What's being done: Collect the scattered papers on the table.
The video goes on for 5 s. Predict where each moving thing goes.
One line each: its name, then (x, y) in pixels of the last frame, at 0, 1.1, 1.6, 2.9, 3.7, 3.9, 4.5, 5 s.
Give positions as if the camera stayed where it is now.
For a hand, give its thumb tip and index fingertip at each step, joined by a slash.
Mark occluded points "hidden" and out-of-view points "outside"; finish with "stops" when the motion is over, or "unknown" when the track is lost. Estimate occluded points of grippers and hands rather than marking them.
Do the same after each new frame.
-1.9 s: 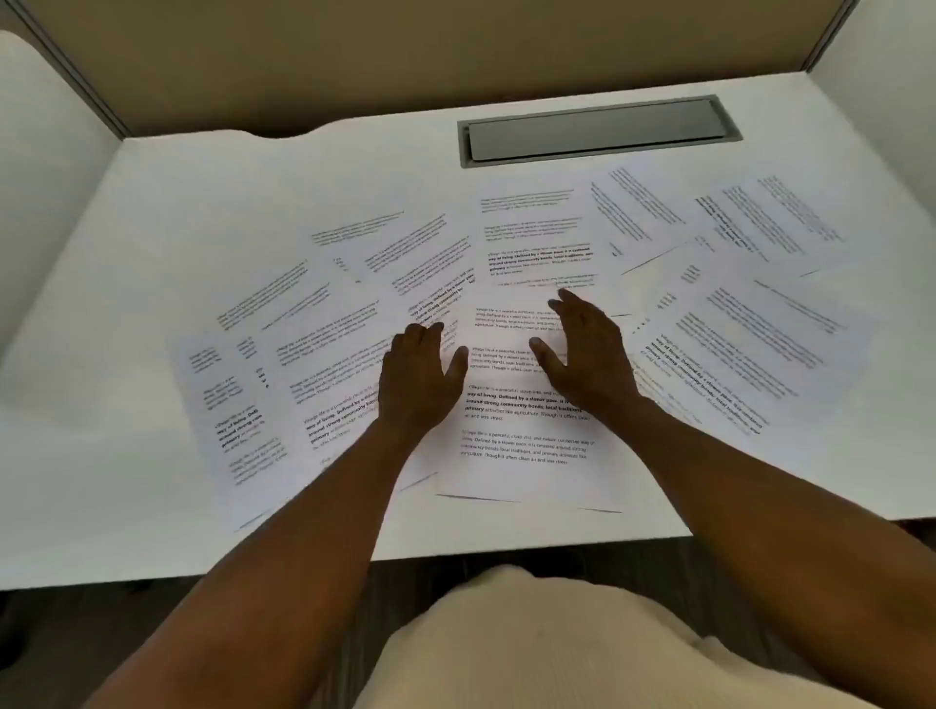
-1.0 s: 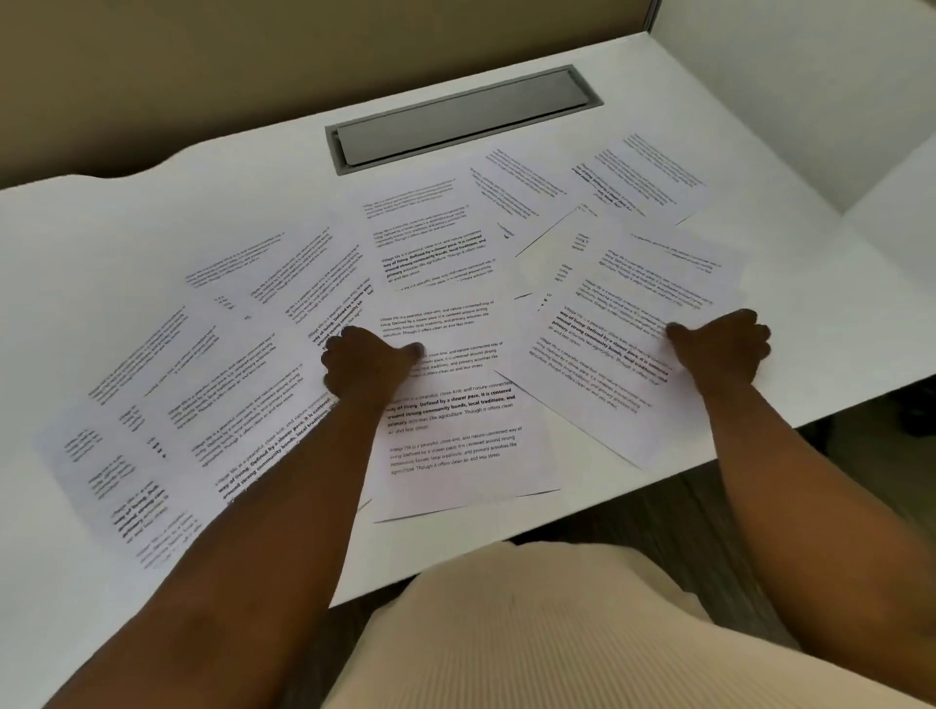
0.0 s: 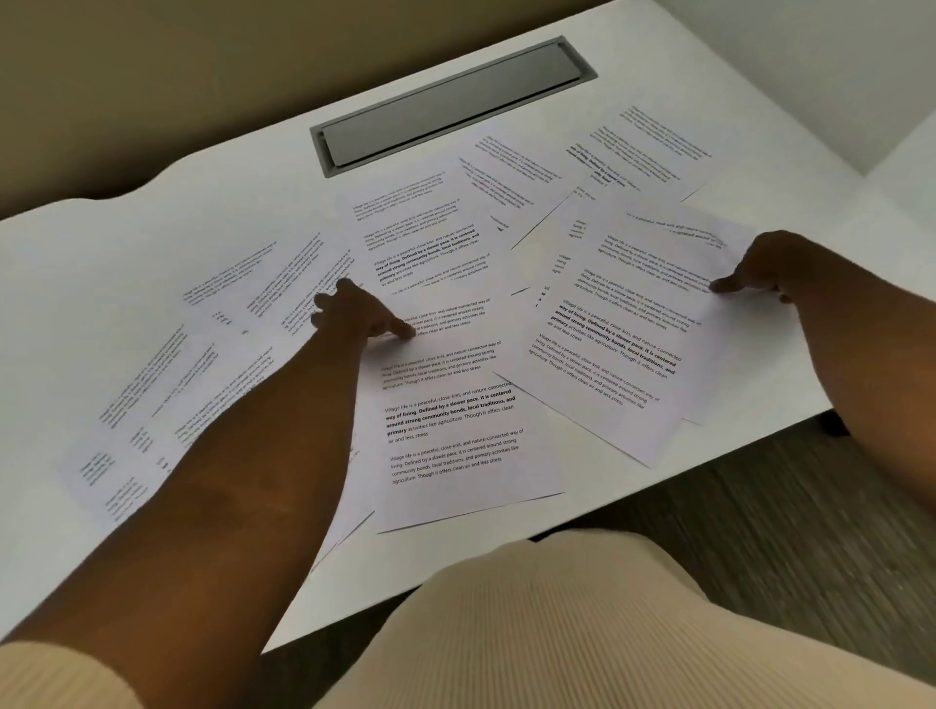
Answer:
printed paper sheet: (458, 409) (444, 406) (407, 394) (429, 482) hidden hidden hidden hidden
printed paper sheet: (626, 329) (592, 342) (503, 360) (363, 369) (369, 336) (375, 323) (384, 241) hidden
printed paper sheet: (227, 409) (227, 409) (227, 409) (227, 409) (269, 458) (254, 426) (189, 299) (280, 378)
stack of printed papers: hidden hidden hidden (387, 374) (401, 338) (405, 328) (425, 371) (330, 372)
left hand: (414, 332)/(347, 304) (397, 354)/(362, 327) (383, 380)/(383, 362) (298, 386)/(304, 372) (228, 444)/(182, 461) (179, 395)/(173, 387) (67, 293)/(64, 276) (200, 341)/(200, 335)
right hand: (713, 290)/(756, 282) (690, 288)/(699, 272) (584, 336)/(583, 324) (424, 332)/(420, 317) (439, 306)/(439, 292) (445, 296)/(446, 281) (423, 273)/(425, 258) (366, 318)/(362, 314)

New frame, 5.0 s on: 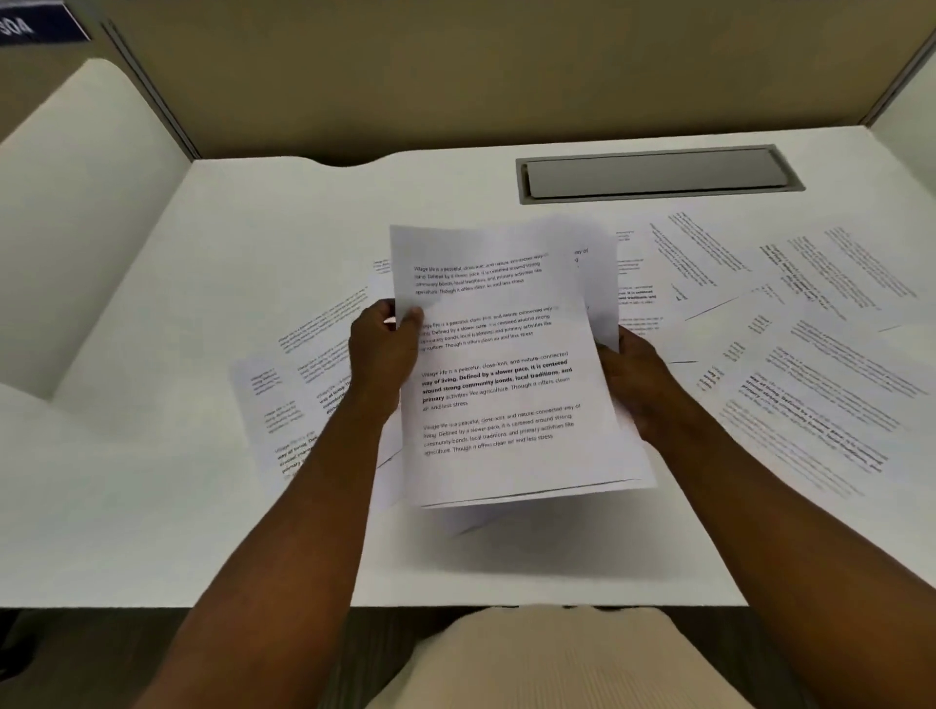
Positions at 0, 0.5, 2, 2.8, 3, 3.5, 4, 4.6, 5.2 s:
printed paper sheet: (497, 363) (483, 405) (511, 323) hidden hidden hidden hidden hidden hidden
printed paper sheet: (278, 417) (278, 417) (230, 362) (423, 273) (434, 318) (480, 342) (485, 340) (471, 338) (445, 361)
printed paper sheet: (632, 270) (632, 270) (632, 270) (632, 270) (632, 270) (632, 270) (610, 287) (633, 230) (527, 255)
stack of printed papers: (519, 373) (479, 412) (514, 334) (519, 349) (473, 328) (493, 351) (494, 350) (482, 347) (493, 375)
left hand: (419, 307)/(416, 301) (405, 348)/(385, 319) (149, 318)/(139, 317) (336, 258)/(338, 251) (358, 296)/(355, 292) (428, 331)/(426, 312) (434, 327)/(429, 309) (423, 326)/(416, 309) (427, 320)/(432, 302)
right hand: (575, 337)/(569, 332) (571, 352)/(545, 367) (566, 321)/(566, 307) (542, 298)/(535, 287) (532, 303)/(519, 293) (580, 301)/(574, 316) (632, 324)/(693, 304) (707, 221)/(711, 227) (602, 285)/(599, 284)

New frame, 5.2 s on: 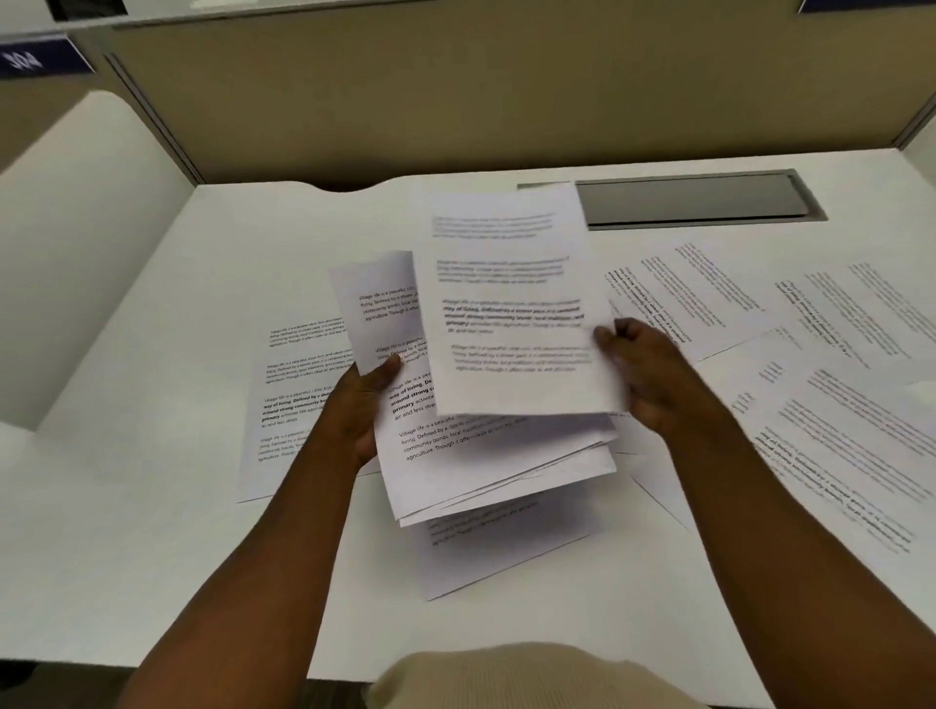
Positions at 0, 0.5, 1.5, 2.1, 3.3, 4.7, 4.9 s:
printed paper sheet: (512, 300) (478, 355) (517, 315) (524, 303) hidden hidden hidden
printed paper sheet: (295, 402) (295, 402) (315, 386) (299, 230) (476, 343) (670, 356) (634, 342)
printed paper sheet: (841, 460) (841, 460) (841, 460) (841, 460) (841, 460) (879, 476) outside
stack of printed papers: (475, 424) (484, 395) (511, 350) (516, 338) (490, 354) (600, 362) (581, 355)
left hand: (406, 365)/(413, 345) (382, 344)/(404, 351) (295, 424)/(256, 428) (241, 246)/(237, 234) (425, 370)/(422, 350) (543, 364)/(542, 341) (523, 359)/(519, 339)
right hand: (593, 332)/(590, 331) (542, 389)/(535, 370) (566, 369)/(567, 347) (570, 357)/(571, 337) (594, 341)/(584, 359) outside outside

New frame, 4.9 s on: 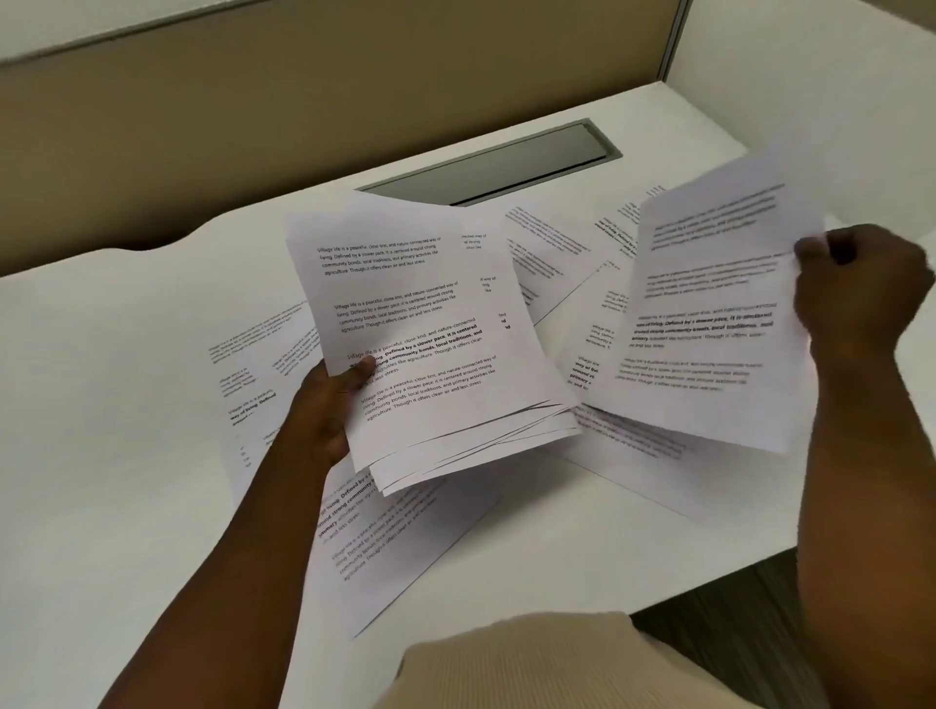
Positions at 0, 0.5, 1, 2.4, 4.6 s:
printed paper sheet: (417, 329) (365, 356) hidden hidden hidden
printed paper sheet: (709, 307) (501, 268) (383, 369) (413, 354) hidden
printed paper sheet: (600, 365) (600, 365) (600, 365) (652, 388) (420, 433)
stack of printed papers: (434, 344) (391, 373) (404, 382) (411, 370) (425, 439)
left hand: (378, 367)/(371, 347) (344, 390)/(341, 373) (287, 373)/(332, 374) (351, 378)/(343, 360) (321, 390)/(361, 399)
right hand: (804, 228)/(804, 237) (578, 204)/(584, 213) (456, 296)/(459, 302) (687, 321)/(766, 301) (440, 336)/(453, 318)

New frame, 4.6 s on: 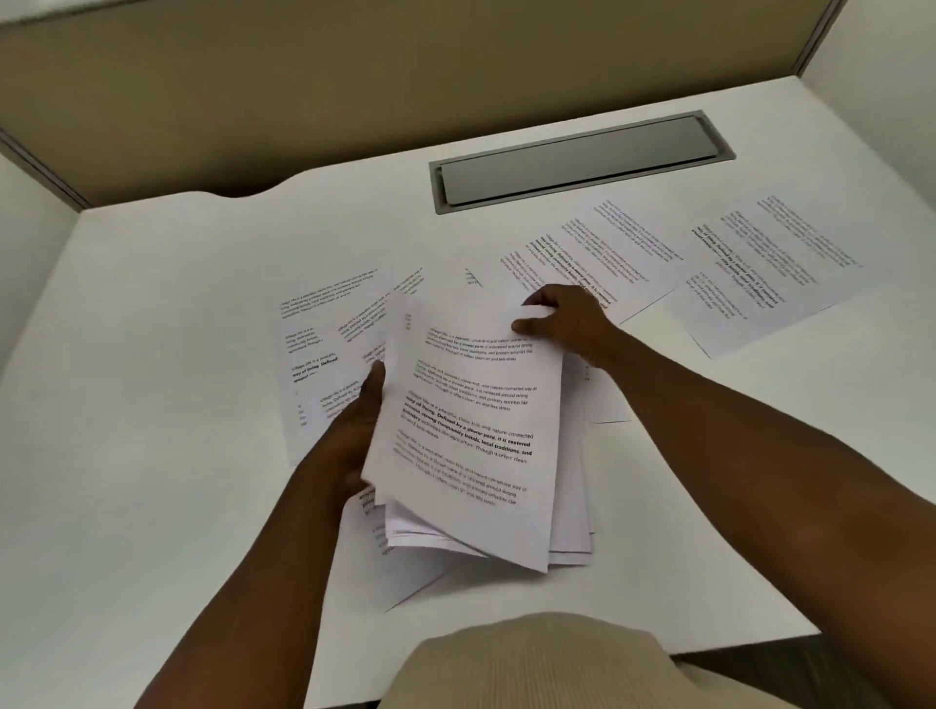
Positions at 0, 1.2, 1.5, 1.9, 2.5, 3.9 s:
printed paper sheet: (475, 424) (462, 254) (439, 253) (454, 252) (558, 275) (532, 325)
printed paper sheet: (373, 329) (373, 329) (373, 329) (373, 329) (373, 329) (416, 336)
stack of printed papers: (480, 431) (475, 218) (461, 246) (465, 246) (568, 282) (540, 333)
left hand: (387, 365)/(423, 380) (397, 280)/(383, 254) (390, 284)/(351, 241) (408, 273)/(380, 234) (353, 383)/(308, 387) (398, 343)/(354, 360)
right hand: (510, 328)/(525, 311) (558, 262)/(556, 219) (543, 253)/(545, 220) (514, 273)/(520, 255) (591, 291)/(604, 279) (574, 321)/(585, 313)

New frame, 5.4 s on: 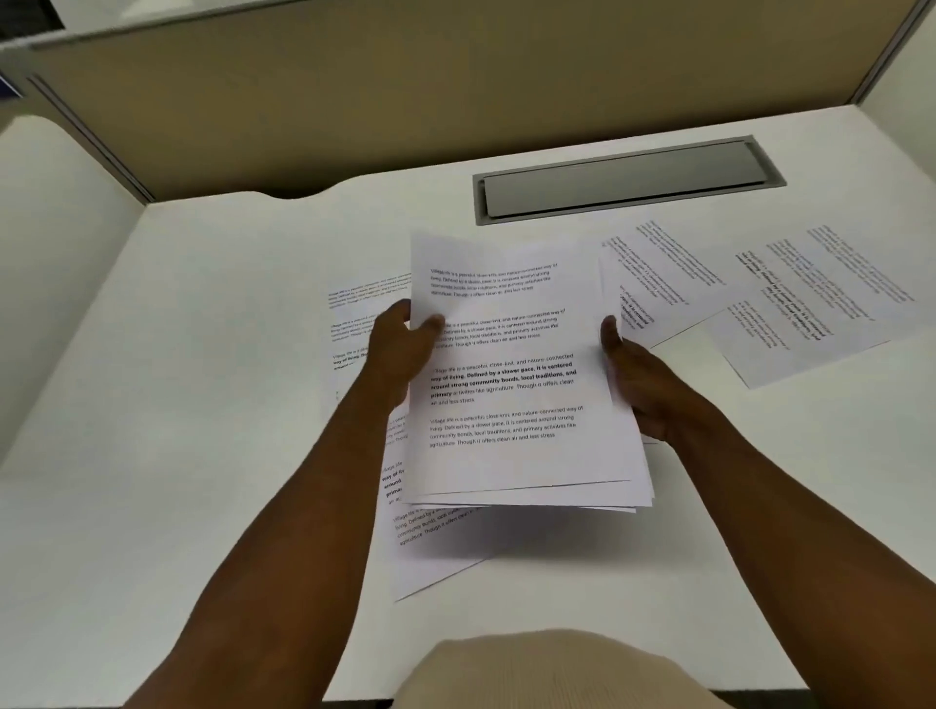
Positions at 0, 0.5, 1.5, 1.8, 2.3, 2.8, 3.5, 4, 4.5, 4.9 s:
printed paper sheet: (505, 358) (536, 356) (532, 356) (532, 350) hidden hidden hidden hidden hidden hidden
printed paper sheet: (358, 336) (390, 341) (323, 224) (282, 158) (390, 362) (351, 466) (199, 387) (199, 381) (200, 383) (256, 405)
printed paper sheet: (446, 526) (446, 526) (446, 526) (446, 526) (446, 526) (446, 526) (446, 526) (363, 499) (358, 486) (488, 227)
stack of printed papers: (519, 373) (542, 365) (539, 361) (538, 357) (517, 367) (444, 423) (274, 361) (263, 364) (272, 367) (332, 389)
left hand: (442, 315)/(434, 307) (369, 350)/(319, 343) (255, 227)/(256, 234) (179, 115)/(188, 134) (365, 327)/(371, 322) (368, 421)/(374, 394) (244, 410)/(272, 382) (242, 408)/(255, 396) (253, 403)/(262, 390) (284, 411)/(286, 396)
right hand: (600, 323)/(567, 337) (589, 352)/(588, 339) (587, 350)/(587, 336) (587, 348)/(587, 335) (555, 340)/(542, 323) (498, 373)/(484, 374) (476, 479)/(519, 407) (477, 479)/(528, 388) (497, 404)/(516, 402) (618, 206)/(633, 218)

